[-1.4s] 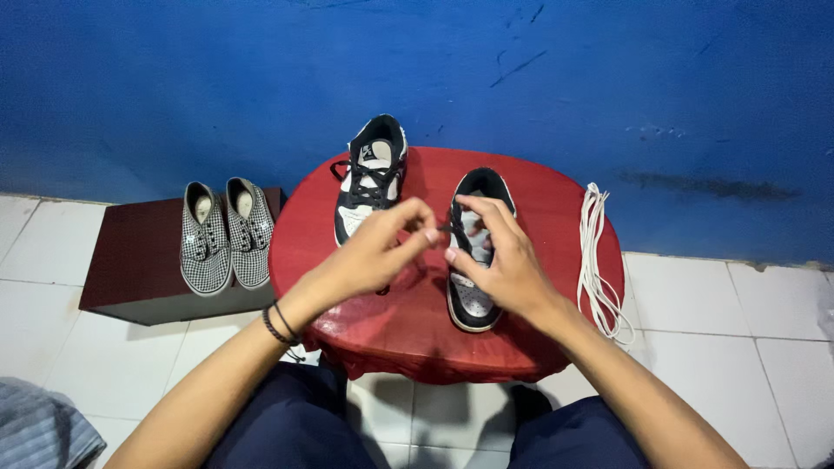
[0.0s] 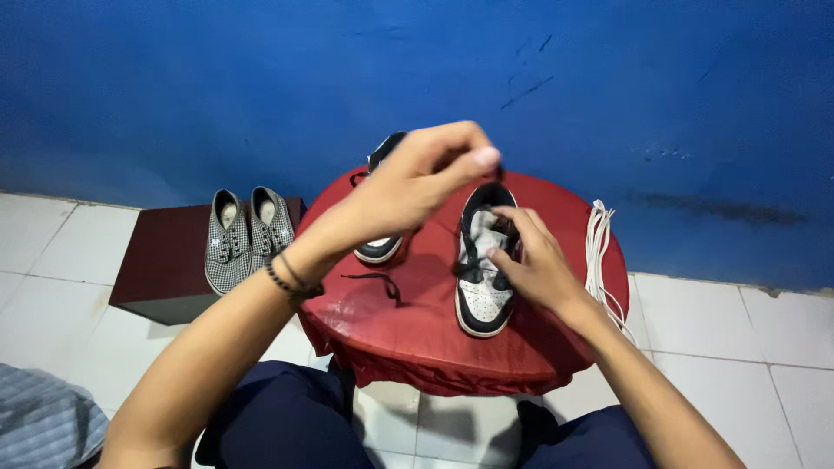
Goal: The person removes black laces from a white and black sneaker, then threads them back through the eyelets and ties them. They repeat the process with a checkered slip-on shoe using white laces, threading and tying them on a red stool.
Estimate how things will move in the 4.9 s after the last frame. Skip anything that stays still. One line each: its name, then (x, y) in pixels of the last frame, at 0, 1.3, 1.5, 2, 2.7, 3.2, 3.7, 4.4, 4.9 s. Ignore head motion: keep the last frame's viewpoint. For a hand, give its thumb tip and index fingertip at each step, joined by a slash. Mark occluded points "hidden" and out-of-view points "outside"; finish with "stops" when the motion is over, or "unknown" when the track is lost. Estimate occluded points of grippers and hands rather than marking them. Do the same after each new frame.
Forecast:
white and black sneaker: (485, 264) (502, 262) (502, 262) (502, 262) (502, 262) (502, 262) (502, 262) (502, 262) (477, 261)
black shoelace: (467, 254) (440, 132) (470, 157) (516, 145) (558, 168) (530, 164) (525, 182) (494, 192) (494, 192)
left hand: (491, 156)/(486, 176) (337, 51)/(341, 83) (352, 121)/(358, 143) (529, 168)/(531, 122) (514, 162)/(498, 186) (494, 151)/(489, 154) (491, 171)/(489, 169) (467, 207)/(472, 187) (472, 277)/(450, 241)
right hand: (497, 251)/(497, 213) (551, 188)/(548, 221) (567, 169)/(562, 205) (529, 107)/(521, 151) (655, 88)/(632, 119) (583, 154)/(581, 156) (561, 185)/(562, 178) (552, 230)/(554, 204) (489, 290)/(499, 275)

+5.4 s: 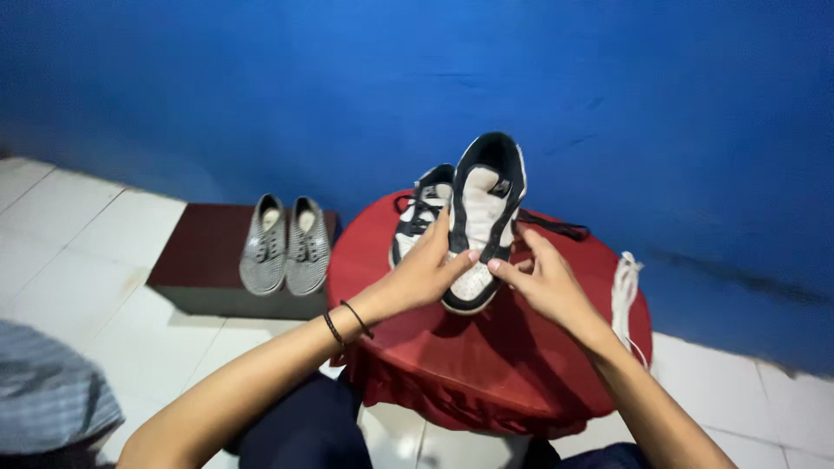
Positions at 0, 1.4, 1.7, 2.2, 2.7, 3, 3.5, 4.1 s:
white and black sneaker: (482, 221) (207, 252) (207, 250) (206, 245) (231, 237) stops
white and black sneaker: (421, 219) (421, 219) (421, 219) (421, 219) (421, 219) (441, 217) (453, 210) (489, 246)
left hand: (476, 253)/(460, 197) (217, 274)/(206, 257) (216, 275)/(203, 257) (212, 259)/(174, 239) (375, 224)/(368, 208) (451, 264)/(404, 208) (450, 260)/(411, 207) (481, 304)/(441, 239)
right hand: (493, 264)/(503, 233) (230, 282)/(232, 268) (223, 282)/(233, 269) (231, 259)/(245, 238) (413, 257)/(411, 237) (512, 275)/(511, 256) (497, 281)/(503, 254) (519, 274)/(518, 253)

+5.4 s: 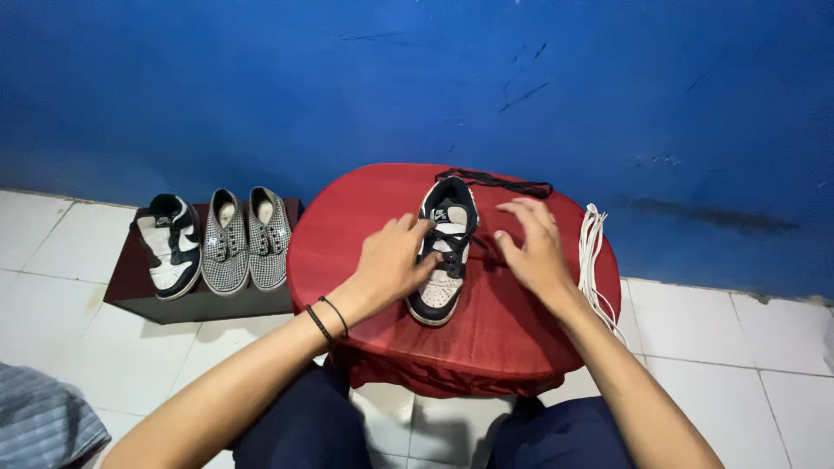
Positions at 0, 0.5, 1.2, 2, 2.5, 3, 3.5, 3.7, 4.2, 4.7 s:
black shoelace: (448, 250) (458, 251) (455, 250) (444, 246) (463, 255) (445, 249) (429, 252) stops
left hand: (437, 259)/(427, 226) (458, 247)/(461, 244) (456, 240)/(453, 241) (408, 234)/(405, 224) (464, 244)/(465, 237) (428, 233)/(427, 234) (368, 236)/(364, 243) (364, 258)/(345, 262) (396, 233)/(416, 210) (414, 231)/(431, 218)
right hand: (499, 230)/(502, 205) (489, 245)/(482, 230) (488, 245)/(483, 232) (488, 241)/(484, 231) (490, 242)/(485, 230) (489, 244)/(484, 233) (489, 244)/(485, 234) (487, 246)/(484, 233) (459, 244)/(463, 229) (439, 239)/(439, 228)

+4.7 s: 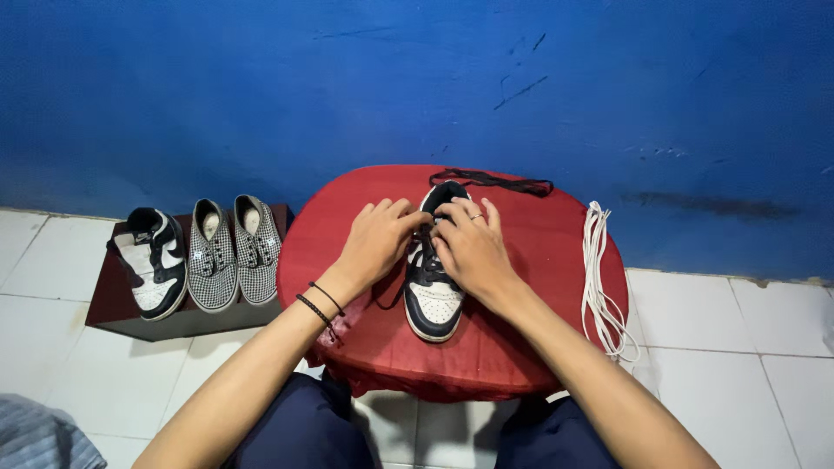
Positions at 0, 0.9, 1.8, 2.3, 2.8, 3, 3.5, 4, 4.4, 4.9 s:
black shoelace: (427, 258) (445, 262) (437, 263) (449, 266) (437, 268) stops
left hand: (410, 234)/(427, 220) (409, 234)/(426, 217) (409, 233)/(425, 217) (408, 231)/(423, 219) (427, 244)/(427, 224) (424, 242)/(418, 225) stops
right hand: (436, 241)/(435, 230) (500, 274)/(501, 270) (459, 242)/(460, 234) (529, 266)/(535, 274) (466, 262)/(460, 235) (461, 260)/(471, 244) (458, 259)/(475, 246) (446, 255)/(448, 246) (463, 259)/(465, 253) (465, 265)/(471, 255)

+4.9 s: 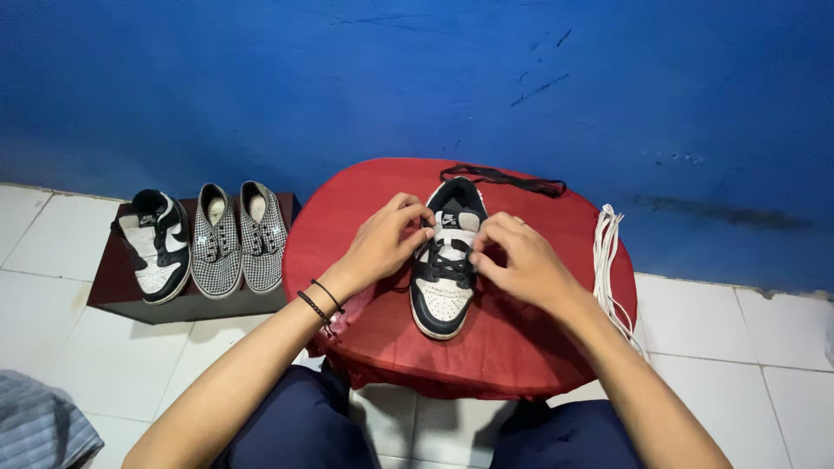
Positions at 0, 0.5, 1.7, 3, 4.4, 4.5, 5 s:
right hand: (476, 260)/(482, 250) (450, 244)/(451, 234) (496, 257)/(496, 249) (474, 251)/(479, 248) (470, 250)/(464, 239) (475, 253)/(465, 252) (573, 199)/(516, 228)

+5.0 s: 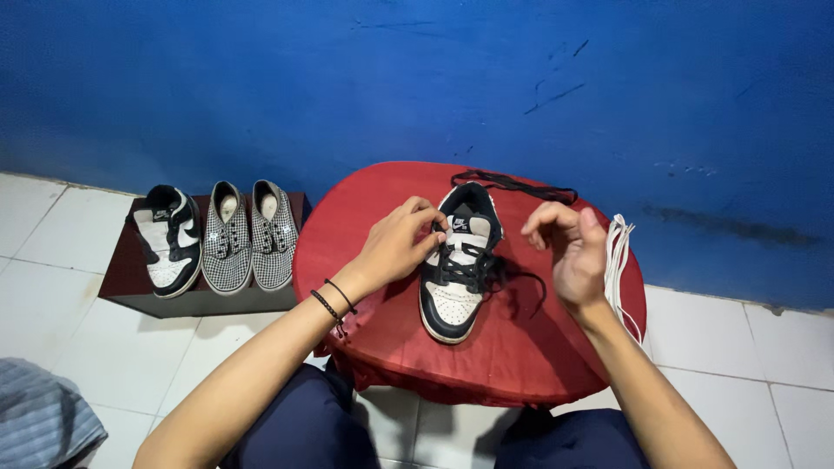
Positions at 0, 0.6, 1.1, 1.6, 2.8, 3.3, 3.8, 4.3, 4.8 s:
left hand: (442, 238)/(441, 225) (444, 238)/(444, 224) (444, 239)/(442, 228) (454, 251)/(450, 240) (440, 248)/(432, 239) (458, 248)/(452, 242) (423, 244)/(423, 246) (457, 253)/(455, 237) (429, 239)/(426, 240)
right hand: (591, 209)/(531, 235) (469, 248)/(474, 247) (527, 254)/(525, 257) (483, 249)/(479, 226) (483, 241)/(488, 215) stops

